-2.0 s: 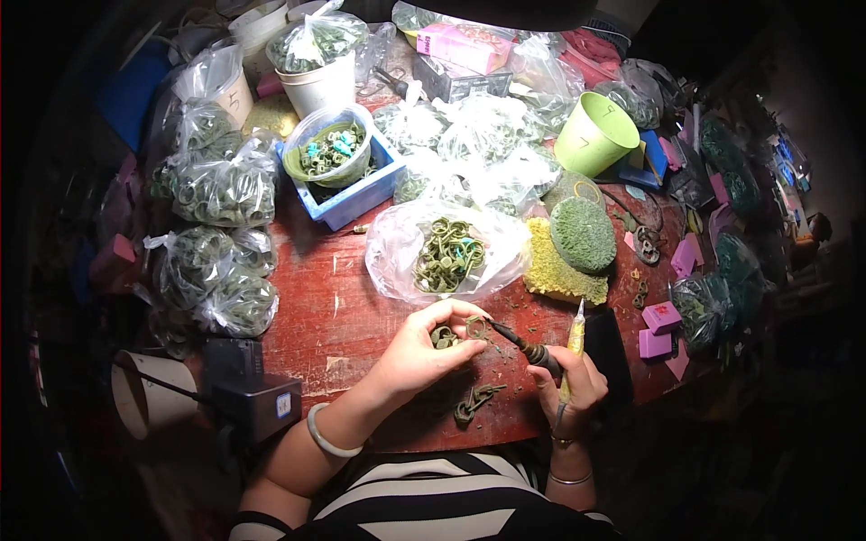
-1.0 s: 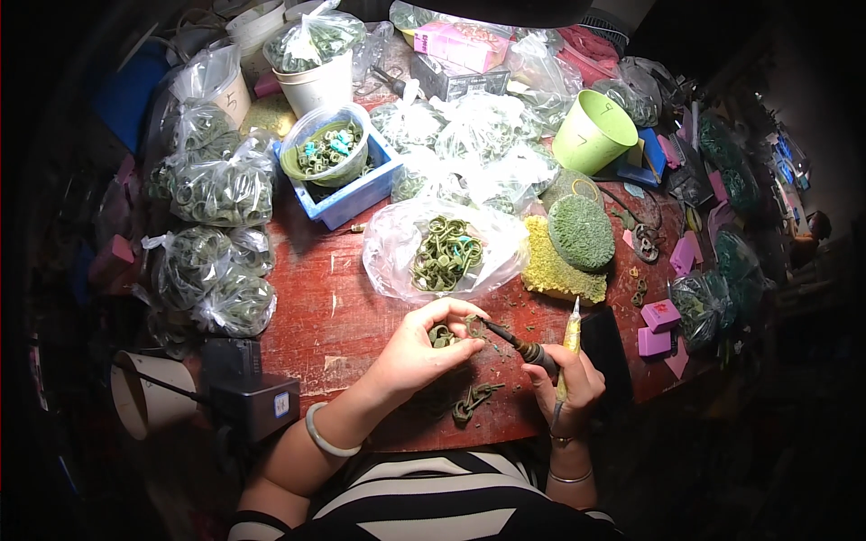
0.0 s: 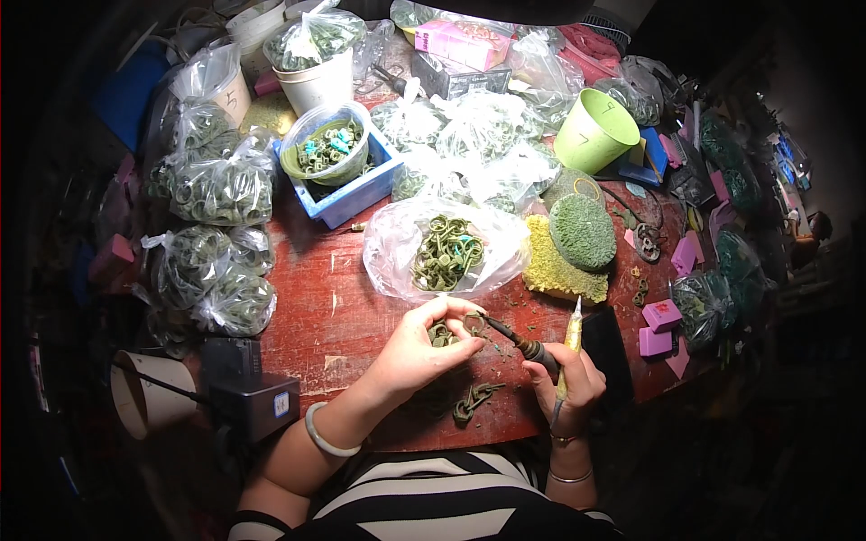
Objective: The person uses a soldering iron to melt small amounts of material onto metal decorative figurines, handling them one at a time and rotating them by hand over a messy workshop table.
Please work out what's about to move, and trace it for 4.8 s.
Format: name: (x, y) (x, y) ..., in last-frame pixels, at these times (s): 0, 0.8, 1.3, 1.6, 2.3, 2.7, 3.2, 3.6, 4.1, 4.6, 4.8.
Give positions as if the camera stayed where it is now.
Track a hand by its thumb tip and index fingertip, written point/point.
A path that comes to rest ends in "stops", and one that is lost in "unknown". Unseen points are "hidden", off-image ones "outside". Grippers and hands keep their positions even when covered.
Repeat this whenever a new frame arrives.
black soldering iron: (531, 352) (529, 353) (527, 354) (526, 354) (535, 355) (535, 353) (538, 349) (539, 346) (528, 336) (515, 355) (504, 362)
yellow-handled craft knife: (572, 338) (570, 339) (569, 339) (568, 339) (578, 342) (577, 340) (579, 336) (578, 336) (557, 327) (539, 333) (533, 335)
handful of olive-green wax rings: (441, 334) (444, 337) (445, 337) (445, 337) (435, 331) hidden hidden hidden hidden (462, 359) (459, 360)
left hand: (480, 345)/(483, 313) (482, 347)/(486, 322) (477, 348)/(486, 325) (478, 347)/(485, 325) (480, 335)/(471, 329) (463, 377)/(450, 360) (470, 367)/(458, 354) (465, 379)/(458, 363) (465, 376)/(460, 362) (487, 369)/(483, 361) (486, 372)/(491, 361)

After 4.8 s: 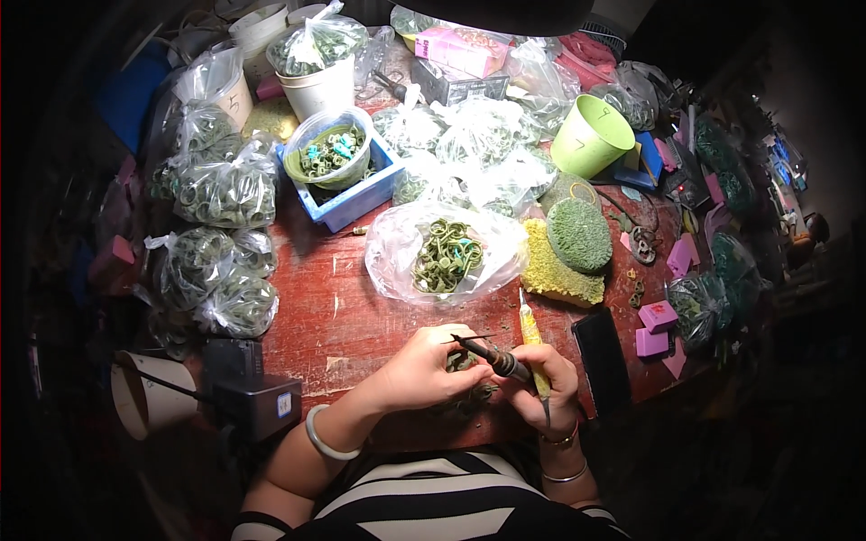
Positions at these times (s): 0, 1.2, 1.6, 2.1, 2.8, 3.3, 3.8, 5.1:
black soldering iron: (503, 362) (537, 360) (543, 327) (565, 334) (524, 351) (521, 351) hidden (524, 350)
yellow-handled craft knife: (532, 335) (553, 331) (579, 324) (599, 338) (565, 340) (564, 339) hidden (567, 340)
handful of olive-green wax rings: (459, 361) (457, 347) (443, 323) (445, 322) (442, 326) stops
olive-green wax ring: hidden (485, 344) (471, 336) (467, 319) stops
left hand: (486, 372)/(490, 362) (497, 357)/(491, 351) (469, 328)/(463, 322) (476, 334)/(472, 315) (477, 338)/(478, 311) stops
right hand: (506, 379)/(510, 358) (516, 365)/(530, 355) (533, 345)/(554, 332) (559, 347)/(578, 338) (520, 362)/(539, 349) (518, 360)/(538, 349) unknown

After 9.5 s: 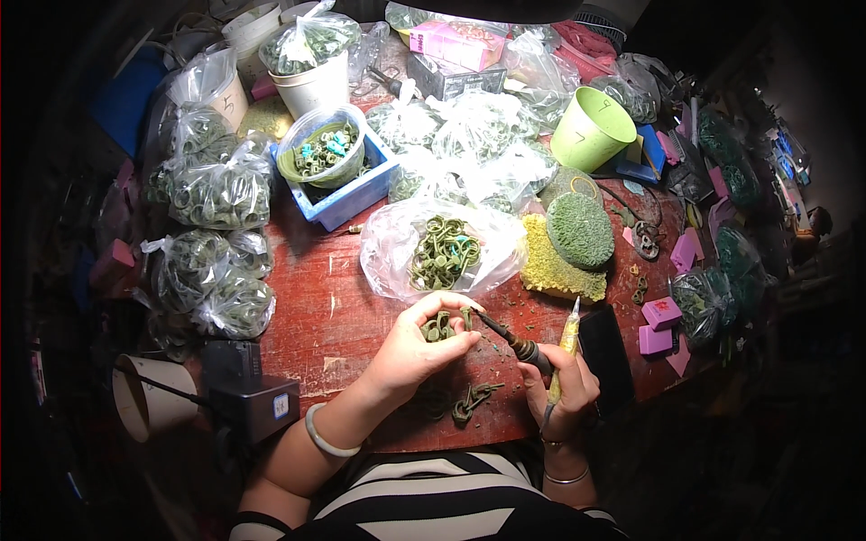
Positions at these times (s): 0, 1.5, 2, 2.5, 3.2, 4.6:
black soldering iron: hidden (537, 345) (530, 351) (531, 355) (524, 383) (534, 346)
yellow-handled craft knife: hidden (574, 336) (546, 331) (547, 332) (534, 340) (577, 339)
handful of olive-green wax rings: (437, 327) (445, 337) (455, 352) (456, 353) (461, 358) (442, 331)
olive-green wax ring: hidden hidden hidden (489, 354) (491, 365) (476, 317)
left hand: (479, 339)/(479, 308) (482, 348)/(467, 349) (496, 368)/(481, 365) (497, 368)/(495, 359) (494, 379)/(495, 367) (480, 340)/(478, 305)

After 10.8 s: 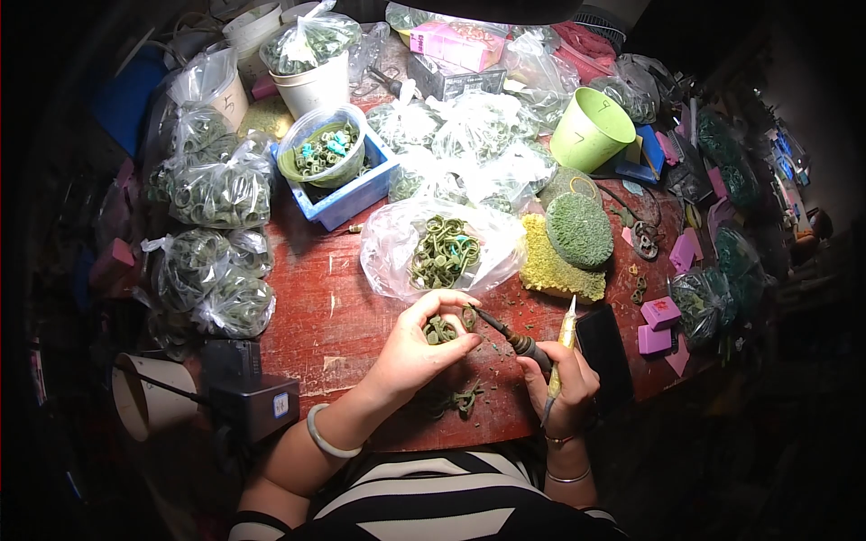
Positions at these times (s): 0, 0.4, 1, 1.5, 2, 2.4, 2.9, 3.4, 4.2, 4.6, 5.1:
black soldering iron: (522, 345) (534, 349) stops
handful of olive-green wax rings: (438, 330) (439, 330) (406, 315) (402, 287) (414, 278) (412, 276) (428, 275) stops
left hand: (477, 340)/(477, 304) (479, 341)/(476, 303) (404, 279)/(428, 274) (379, 275)/(410, 232) (424, 306)/(428, 251) (420, 289)/(413, 240) (429, 291)/(418, 240) (439, 302)/(428, 261) (481, 376)/(473, 361) (480, 360)/(473, 351) (480, 353)/(481, 345)

